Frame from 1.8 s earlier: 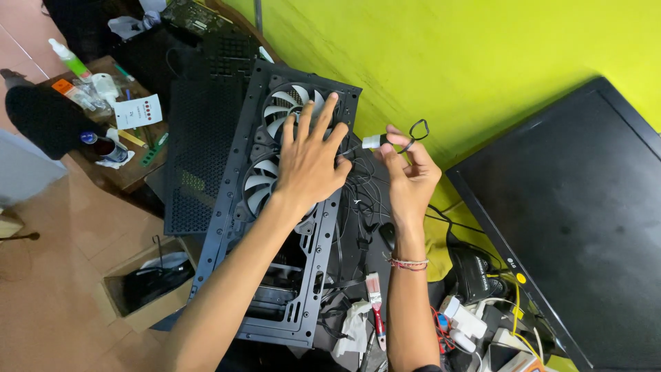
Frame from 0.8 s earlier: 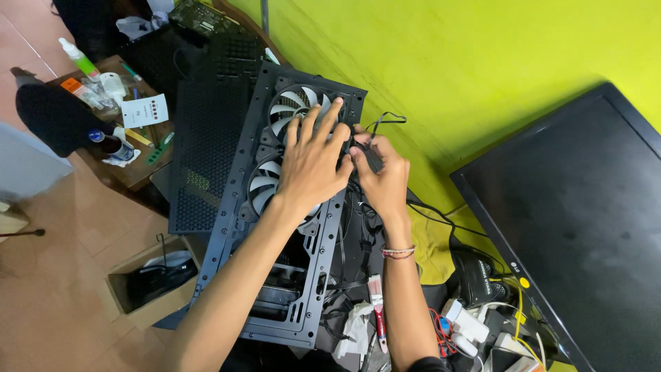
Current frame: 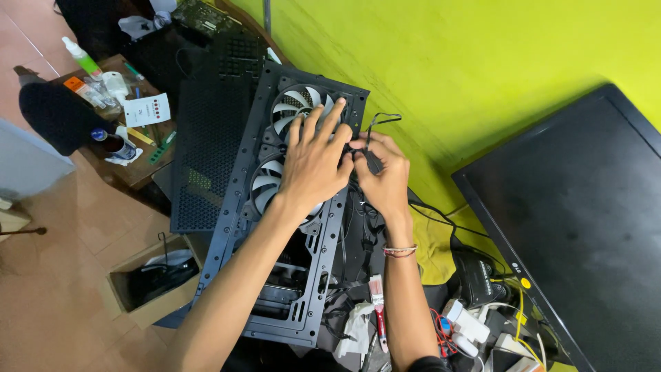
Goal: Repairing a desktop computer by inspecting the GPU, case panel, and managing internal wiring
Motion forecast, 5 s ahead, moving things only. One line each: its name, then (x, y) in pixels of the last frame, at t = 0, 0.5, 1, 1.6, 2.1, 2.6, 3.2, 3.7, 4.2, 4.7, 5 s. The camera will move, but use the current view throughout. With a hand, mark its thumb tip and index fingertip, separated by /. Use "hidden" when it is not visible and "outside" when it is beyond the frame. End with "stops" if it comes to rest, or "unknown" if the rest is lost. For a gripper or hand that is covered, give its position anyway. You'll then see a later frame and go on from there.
black fan cable with connector: (372, 129) (379, 129) (374, 124) (372, 128) (370, 141) (363, 165) (377, 197) (367, 179) (357, 164) (358, 162) (364, 168)
left hand: (347, 157)/(343, 143) (339, 149)/(352, 129) (340, 153)/(349, 145) (339, 144)/(349, 127) (344, 148)/(339, 151) (350, 142)/(343, 145) (337, 144)/(363, 128) (347, 153)/(350, 144) (344, 149)/(348, 137) (343, 155)/(349, 141) (342, 155)/(346, 144)
right hand: (358, 155)/(351, 145) (367, 144)/(370, 137) (356, 142)/(362, 132) (351, 150)/(355, 144) (357, 168)/(352, 153) (363, 175)/(366, 168) (395, 212)/(396, 209) (378, 182)/(375, 172) (350, 169)/(345, 160) (352, 163)/(349, 163) (361, 174)/(364, 179)

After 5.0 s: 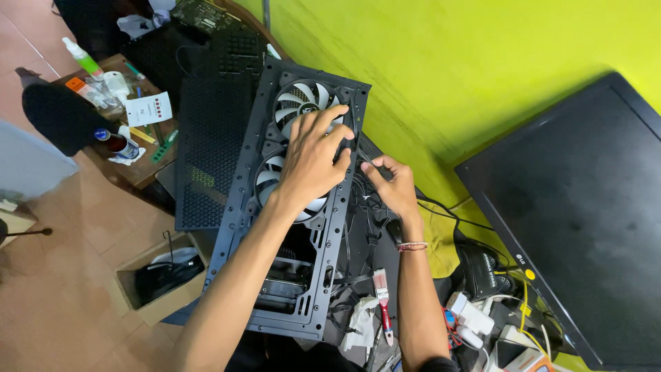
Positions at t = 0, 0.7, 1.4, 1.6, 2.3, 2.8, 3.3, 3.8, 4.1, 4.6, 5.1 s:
black mesh front panel: (213, 153) (213, 153) (213, 153) (213, 153) (213, 153) (213, 153) (213, 153) (213, 153) (213, 153) (213, 153) (231, 148)
black fan cable with connector: (367, 162) (377, 173) (392, 165) (390, 162) (388, 175) (396, 189) (401, 195) (383, 202) (361, 196) hidden hidden
left hand: (345, 149)/(350, 138) (348, 151)/(350, 141) (349, 152)/(350, 142) (349, 153)/(352, 143) (349, 154)/(351, 144) (346, 142)/(352, 131) (367, 195)/(364, 162) (318, 194)/(313, 167) (224, 174)/(209, 153) (158, 168)/(151, 154) (191, 202)/(184, 201)
right hand: (364, 168)/(368, 173) (377, 184)/(385, 197) (417, 167)/(417, 161) (412, 165)/(396, 168) (399, 180)/(394, 172) (414, 210)/(409, 216) (415, 209)/(414, 203) (384, 217)/(389, 208) (376, 182)/(377, 170) (111, 148)/(98, 134) (254, 168)/(269, 167)

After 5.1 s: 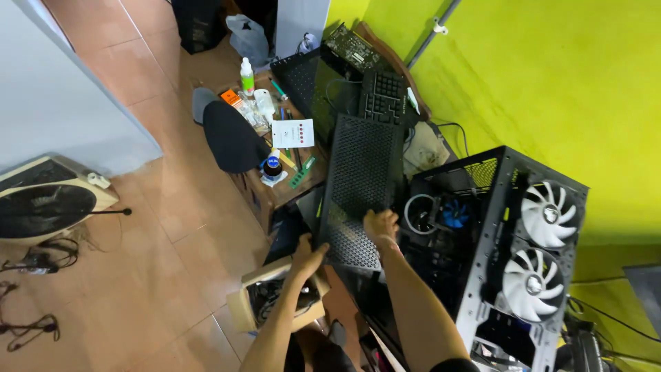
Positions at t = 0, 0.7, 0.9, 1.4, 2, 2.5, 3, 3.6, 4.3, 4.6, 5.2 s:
black mesh front panel: (362, 192) (366, 173) (397, 173) (511, 275) (562, 328) (546, 336) (550, 329) (539, 318) (542, 319) (544, 323) (539, 312)
left hand: (326, 244)/(309, 237) (315, 214)/(319, 238) (344, 215)/(349, 244) (462, 318)/(444, 294) outside/(495, 337) outside/(493, 338) (524, 361)/(499, 334) (514, 353)/(494, 326) outside/(487, 317) outside/(482, 338) outside/(449, 366)
right hand: (372, 212)/(386, 215) (393, 178)/(406, 190) (415, 154)/(428, 174) (597, 329)/(572, 332) outside/(584, 348) outside/(582, 341) outside/(593, 336) outside/(578, 327) outside/(565, 338) outside/(550, 364) outside

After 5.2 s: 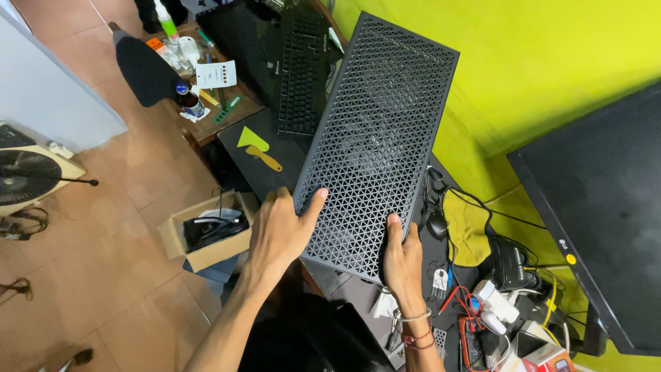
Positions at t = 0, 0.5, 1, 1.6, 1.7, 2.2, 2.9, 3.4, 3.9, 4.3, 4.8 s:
black mesh front panel: (372, 147) (373, 146) (376, 145) (366, 150) (366, 151) (363, 152) (360, 162) (360, 166) (359, 166) (351, 174) (353, 171)
left hand: (324, 193)/(294, 206) (320, 187)/(295, 209) (323, 185)/(297, 209) (342, 95)/(320, 130) (340, 96)/(320, 130) (340, 95)/(319, 131) (362, 31)/(339, 71) (363, 30)/(341, 71) (371, 30)/(342, 70) outside/(347, 24) outside
right hand: (394, 217)/(388, 235) (395, 217)/(389, 235) (397, 217)/(393, 233) (431, 131)/(412, 160) (431, 130)/(409, 163) (429, 128)/(407, 161) (441, 71)/(431, 112) (440, 68)/(430, 111) (438, 61)/(442, 98) (440, 43)/(436, 67) (448, 44)/(442, 72)

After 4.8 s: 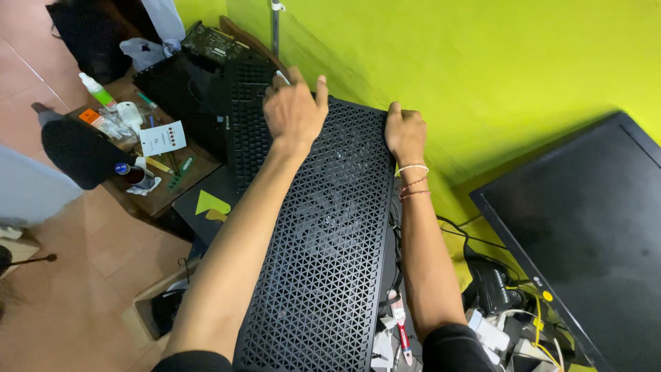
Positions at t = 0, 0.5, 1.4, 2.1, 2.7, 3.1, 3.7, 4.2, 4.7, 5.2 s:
black computer case: (322, 238) (322, 238) (322, 238) (322, 238) (322, 238) (322, 238) (333, 235) (334, 228) (285, 215) (275, 208)
black mesh front panel: (321, 234) (326, 224) (330, 231) (327, 227) (327, 227) (327, 227) (331, 233) (333, 226) (281, 212) (270, 203)
left hand: (320, 76)/(290, 78) (369, 253)/(355, 200) (290, 310)/(264, 266) outside (98, 366)/(114, 305) (109, 315)/(127, 334) (307, 302)/(258, 252) (282, 282)/(244, 250) (230, 246)/(200, 239) (213, 223)/(196, 224)
right hand: (396, 106)/(395, 131) (400, 106)/(392, 119) (300, 342)/(290, 299) outside/(212, 324) outside/(70, 325) outside (381, 327)/(391, 295) (349, 294)/(378, 257) (304, 281)/(330, 228) (417, 263)/(402, 263)

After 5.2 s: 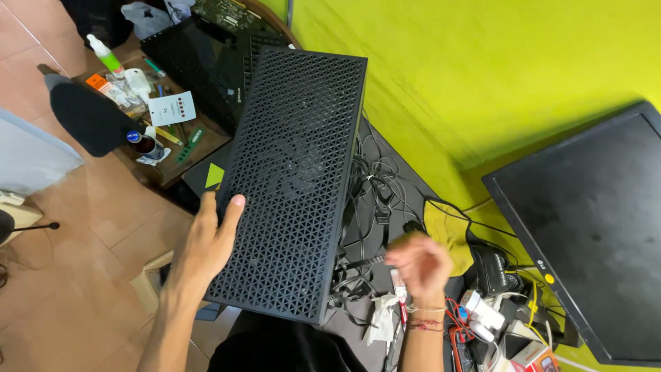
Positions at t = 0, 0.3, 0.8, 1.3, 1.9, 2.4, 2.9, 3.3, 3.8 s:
black computer case: (291, 186) (287, 185) (288, 190) (309, 205) (340, 228) (335, 238) (334, 235) (337, 235) (338, 228)
black mesh front panel: (288, 181) (278, 178) (279, 179) (273, 191) (277, 209) (267, 225) (267, 223) (279, 217) (280, 207)
left hand: (243, 197)/(221, 198) (228, 189)/(203, 192) (239, 167)/(218, 168) (244, 171)/(233, 179) (265, 197)/(259, 203) (258, 210)/(264, 226) (264, 208)/(268, 219) (266, 205)/(271, 214) (271, 191)/(274, 195)
right hand: (428, 241)/(414, 241) (381, 221)/(368, 222) (344, 221)/(337, 204) (382, 221)/(379, 223) (415, 240)/(418, 244) (408, 241)/(413, 244) (403, 230)/(406, 246) (409, 238)/(412, 255) (410, 238)/(409, 254)

